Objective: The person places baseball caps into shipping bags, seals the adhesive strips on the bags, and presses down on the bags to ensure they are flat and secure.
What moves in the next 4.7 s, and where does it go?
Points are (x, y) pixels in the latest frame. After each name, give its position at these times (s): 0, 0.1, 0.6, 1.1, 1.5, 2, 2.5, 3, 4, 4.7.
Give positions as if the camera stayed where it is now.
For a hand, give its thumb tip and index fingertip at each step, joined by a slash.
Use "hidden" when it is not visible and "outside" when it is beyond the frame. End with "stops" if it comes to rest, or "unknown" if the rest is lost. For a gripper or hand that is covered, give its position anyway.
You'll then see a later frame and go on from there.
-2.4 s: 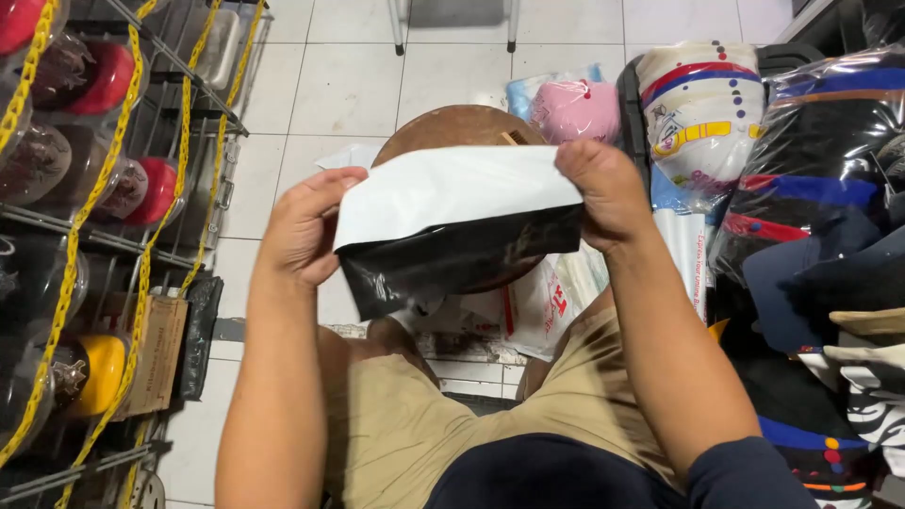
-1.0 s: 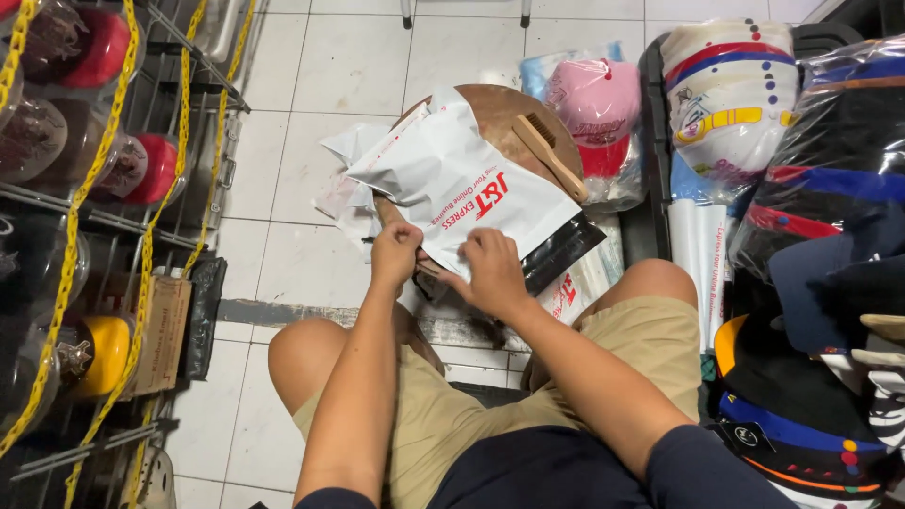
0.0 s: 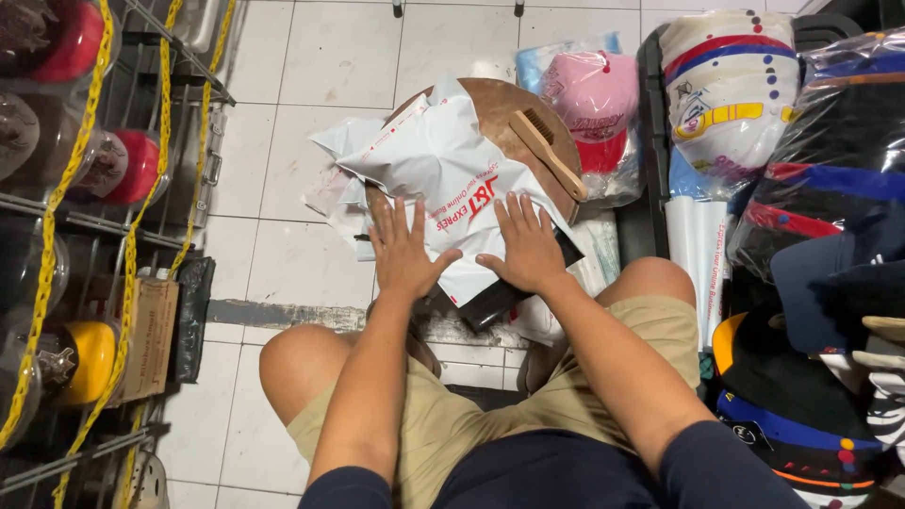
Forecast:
white J&T Express shipping bag: (441, 191) (444, 190) (440, 183) (445, 172) (446, 175) (450, 178) (452, 182) (460, 177) (465, 180) (454, 162)
left hand: (461, 251)/(419, 204) (458, 253)/(413, 203) (467, 238)/(468, 218) (462, 237)/(458, 203) (412, 239)/(385, 226) (393, 243)/(390, 249) (403, 243)/(392, 231) (406, 242)/(410, 232) (420, 234)/(435, 221) (408, 234)/(389, 219)
right hand: (478, 258)/(499, 204) (484, 244)/(508, 211) (529, 215)/(558, 189) (524, 220)/(545, 219) (538, 222)/(551, 230) (541, 219)/(553, 230) (547, 220)/(560, 230) (526, 196)/(543, 194) (529, 191)/(541, 181) (508, 207)/(522, 193)

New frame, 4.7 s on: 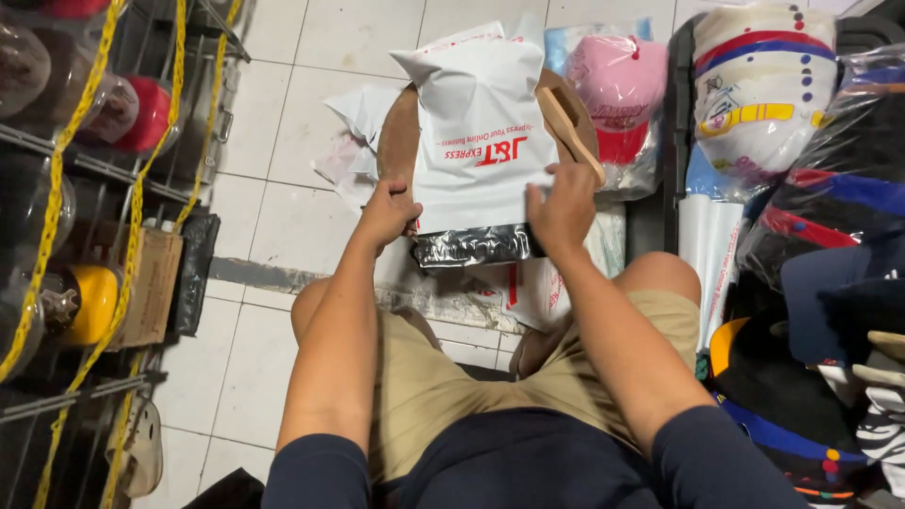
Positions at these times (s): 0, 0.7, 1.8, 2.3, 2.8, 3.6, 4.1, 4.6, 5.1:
clear adhesive liner strip: (474, 246) (516, 230) (512, 233) (462, 255) hidden hidden hidden hidden hidden
left hand: (421, 209)/(403, 192) (422, 232)/(408, 209) (420, 239)/(403, 188) (414, 236)/(394, 189) (401, 234)/(380, 193) (413, 228)/(408, 230) (392, 219)/(404, 216) (405, 216)/(400, 210) (396, 175)/(394, 178)
right hand: (528, 191)/(545, 177) (431, 254)/(431, 235) (429, 255)/(428, 230) (472, 264)/(469, 240) outside (560, 216)/(559, 187) (546, 213)/(543, 207) (544, 211)/(545, 197) (539, 161)/(540, 162)

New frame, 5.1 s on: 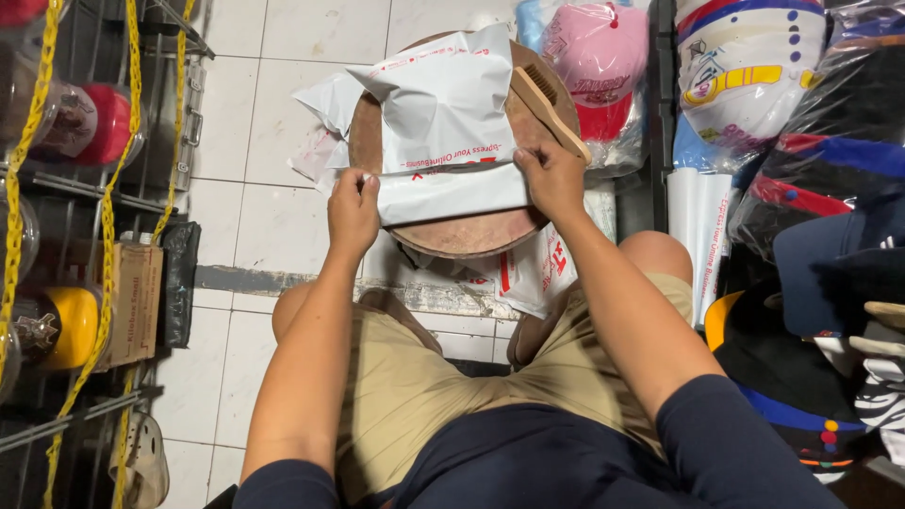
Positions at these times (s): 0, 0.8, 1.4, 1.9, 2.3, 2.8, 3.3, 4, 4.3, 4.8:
white J&T Express shipping bag: (448, 124) (447, 124) (445, 128) (451, 138) (446, 155) (427, 158) (233, 177) (353, 108) stops
left hand: (372, 180)/(372, 183) (437, 202)/(449, 172) (461, 215)/(449, 170) (407, 202)/(365, 197) (420, 210)/(398, 236) (418, 206)/(379, 224) (266, 204)/(235, 212) (335, 173)/(323, 184) (448, 206)/(425, 164) (552, 207)/(562, 205)
right hand: (520, 154)/(521, 155) (508, 150)/(539, 126) (475, 191)/(493, 151) (518, 202)/(513, 176) (482, 260)/(479, 233) (466, 227)/(489, 167) (458, 246)/(458, 215) (455, 255)/(452, 229) (478, 199)/(478, 210) (557, 220)/(571, 191)

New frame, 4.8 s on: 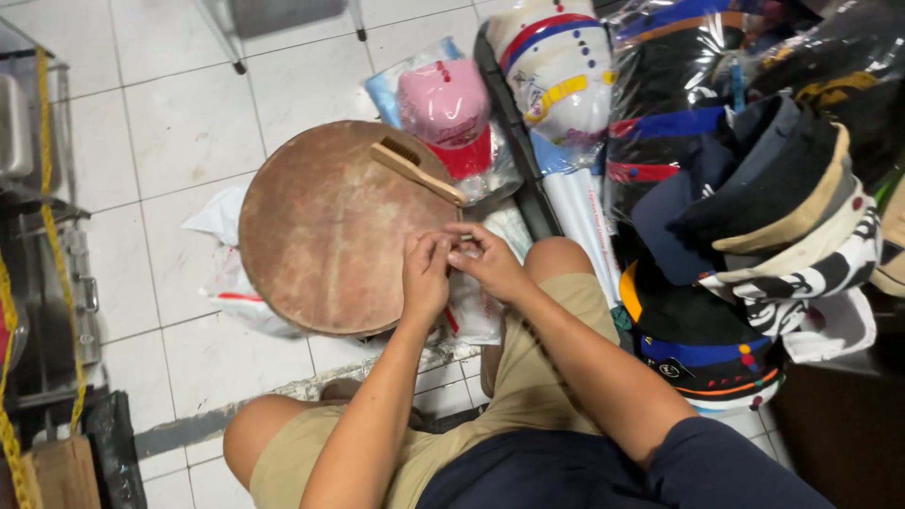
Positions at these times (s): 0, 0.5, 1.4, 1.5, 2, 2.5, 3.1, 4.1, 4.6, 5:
white J&T Express shipping bag: hidden hidden hidden hidden (586, 201) (580, 200) (585, 201) (456, 176) (386, 282) (364, 278)
left hand: (442, 245)/(451, 239) (453, 257)/(445, 236) (442, 272)/(416, 247) (442, 274)/(414, 251) (443, 267)/(417, 244) (440, 268)/(415, 247) (439, 270)/(416, 250) (375, 243)/(406, 216) (340, 280)/(366, 268) (295, 296)/(288, 273)
right hand: (451, 255)/(453, 224) (533, 216)/(522, 211) (514, 281)/(514, 272) (514, 282)/(513, 273) (585, 222)/(590, 220) (583, 230)/(586, 221) (601, 217)/(607, 219) (447, 231)/(443, 232) (412, 253)/(428, 225) (453, 233)/(446, 227)

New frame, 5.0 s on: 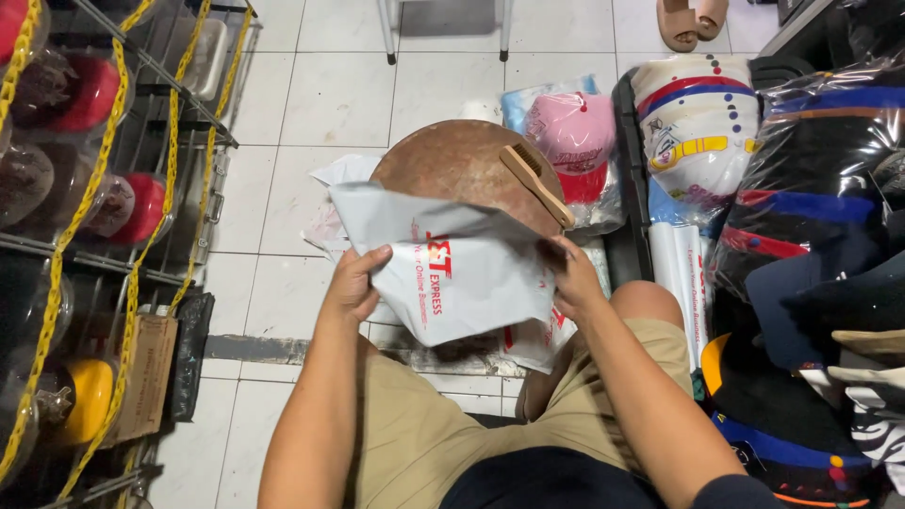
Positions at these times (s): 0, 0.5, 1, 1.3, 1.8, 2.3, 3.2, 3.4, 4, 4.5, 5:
white J&T Express shipping bag: (450, 262) (440, 264) (439, 256) (435, 240) (383, 201) (417, 224) (420, 222) (418, 223) (424, 224) (413, 218) (413, 229)
left hand: (387, 256)/(385, 235) (345, 253)/(343, 234) (314, 241)/(314, 244) (291, 238)/(293, 236) (218, 248)/(188, 232) (472, 278)/(453, 241) (465, 276)/(448, 241) (464, 275)/(447, 241) (461, 274)/(452, 242) (434, 241)/(441, 232) (445, 262)/(446, 244)
right hand: (545, 248)/(540, 240) (540, 242)/(542, 239) (547, 236)/(550, 231) (546, 221)/(544, 221) (492, 286)/(481, 290) (474, 336)/(467, 302) (473, 331)/(466, 300) (473, 331)/(465, 300) (471, 327)/(467, 296) (475, 327)/(471, 289) (483, 325)/(478, 285)

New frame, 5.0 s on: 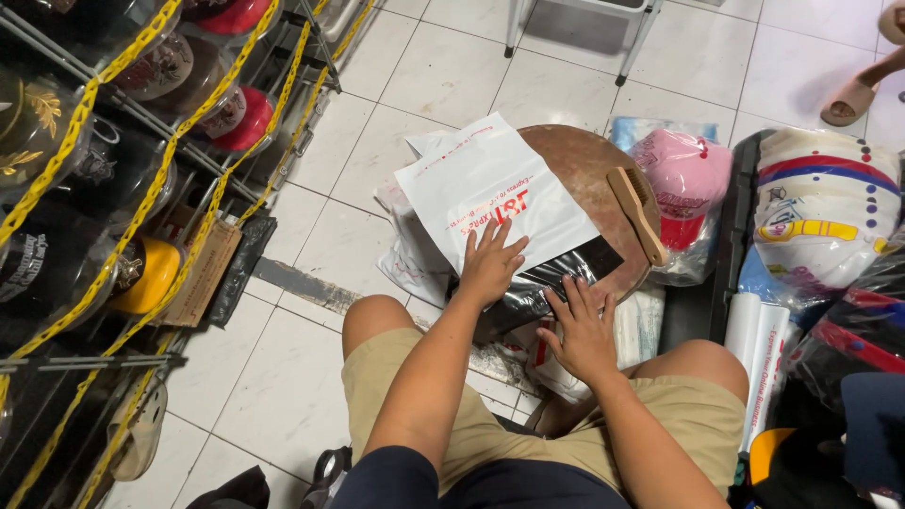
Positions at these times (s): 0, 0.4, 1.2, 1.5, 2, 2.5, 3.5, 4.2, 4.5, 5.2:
stack of navy, black, tan and white caps: (877, 427) (877, 427) (877, 427) (877, 427) (877, 427) (877, 427) outside outside outside outside
left hand: (523, 256)/(527, 239) (523, 257)/(527, 240) (525, 263)/(527, 239) (525, 264)/(526, 238) (534, 267)/(528, 235) stops
right hand: (538, 329)/(546, 289) (539, 330)/(547, 290) (541, 330)/(546, 290) (543, 330)/(545, 289) (547, 333)/(545, 290) (550, 344)/(550, 301) outside (886, 307)/outside outside outside

